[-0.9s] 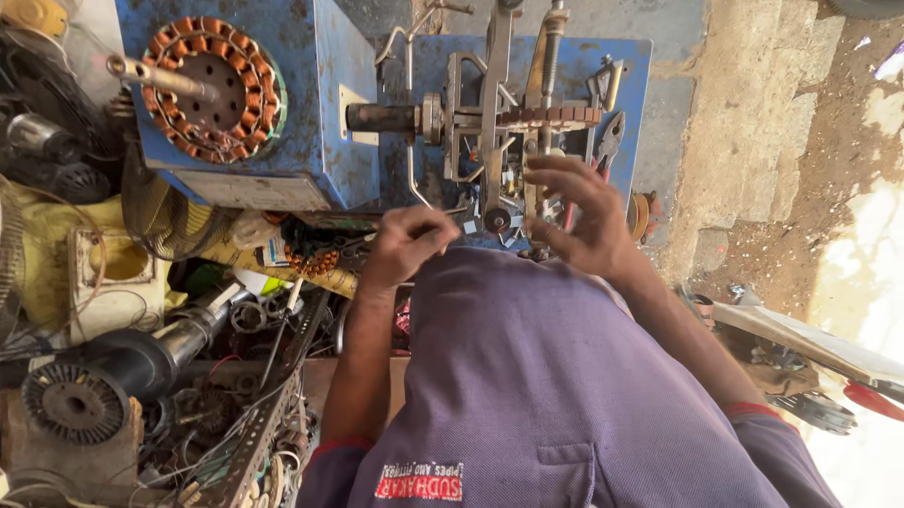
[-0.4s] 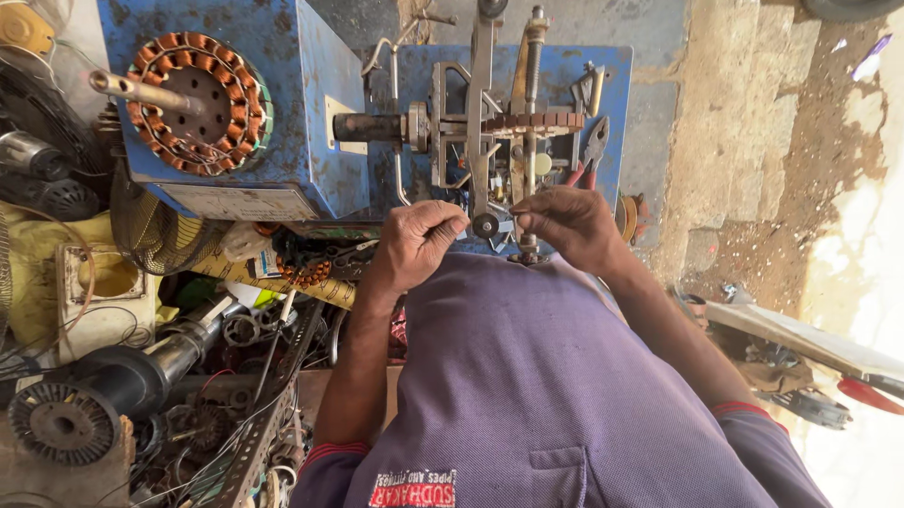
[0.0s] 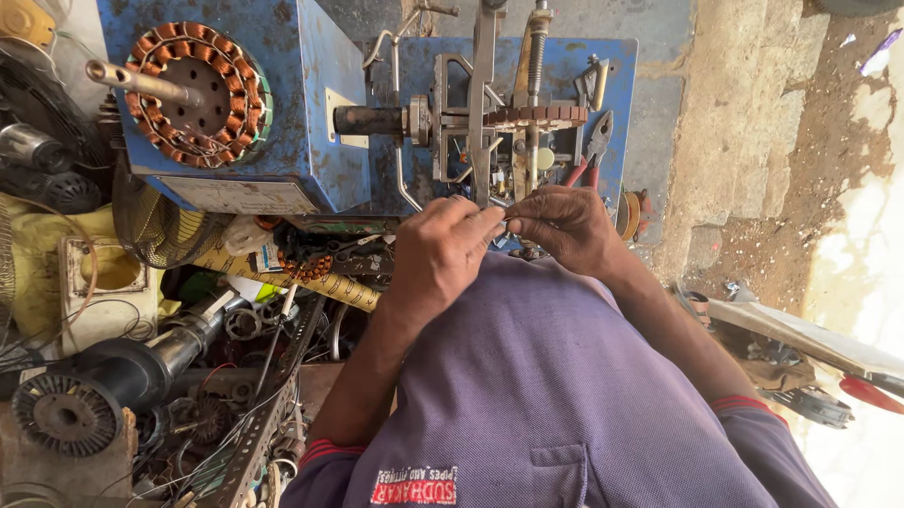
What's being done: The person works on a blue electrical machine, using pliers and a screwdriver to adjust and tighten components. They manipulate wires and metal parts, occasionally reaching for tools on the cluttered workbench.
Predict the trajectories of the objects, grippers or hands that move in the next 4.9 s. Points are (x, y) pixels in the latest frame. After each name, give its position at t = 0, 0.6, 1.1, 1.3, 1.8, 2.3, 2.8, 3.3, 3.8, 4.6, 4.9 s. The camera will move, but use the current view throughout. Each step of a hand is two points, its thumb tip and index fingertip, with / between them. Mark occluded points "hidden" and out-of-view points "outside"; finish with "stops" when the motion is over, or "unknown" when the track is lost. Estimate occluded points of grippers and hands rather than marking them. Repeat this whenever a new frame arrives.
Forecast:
left hand: (502, 232)/(499, 208) (471, 204)/(469, 201) (484, 202)/(483, 199) (476, 199)/(477, 198) (459, 150)/(456, 156) (463, 118)/(456, 100) (409, 205)/(403, 179) (459, 184)/(458, 188) (467, 214)/(472, 198) (351, 235)/(347, 227) (133, 185)/(99, 180)
right hand: (511, 229)/(503, 213) (506, 208)/(504, 176) (498, 196)/(501, 183) (511, 194)/(514, 186) (517, 157)/(520, 153) (526, 153)/(525, 147) (525, 145)/(524, 145) (522, 152)/(521, 150) (519, 153)/(523, 153) (511, 157)/(512, 150) (503, 158)/(505, 150)

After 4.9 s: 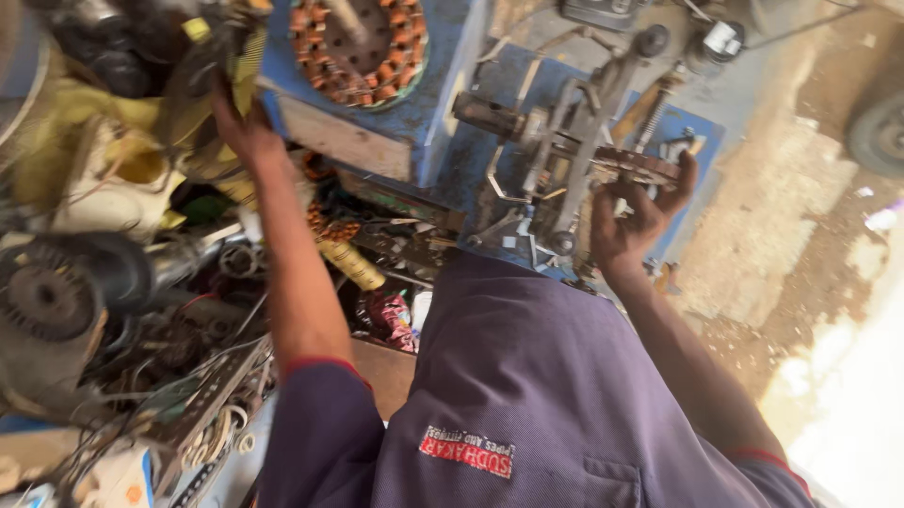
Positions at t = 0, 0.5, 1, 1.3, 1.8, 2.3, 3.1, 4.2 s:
bent metal rotating winding arm: (510, 126) (510, 126) (511, 115) (507, 111) (515, 118) (510, 126) (532, 122) (596, 126)
left hand: (243, 91)/(213, 75) (244, 66)/(217, 54) (540, 146)/(515, 87) (514, 106)/(512, 55) (537, 189)/(544, 171) (521, 210)/(529, 189) (538, 186)/(536, 162) (549, 246)/(547, 223)
right hand: (605, 189)/(610, 183) (617, 192)/(618, 187) (611, 191)/(610, 188) (612, 190)/(614, 189) (613, 192)/(615, 190) (613, 196)/(616, 193) (613, 193)/(613, 191) (644, 202)/(661, 195)

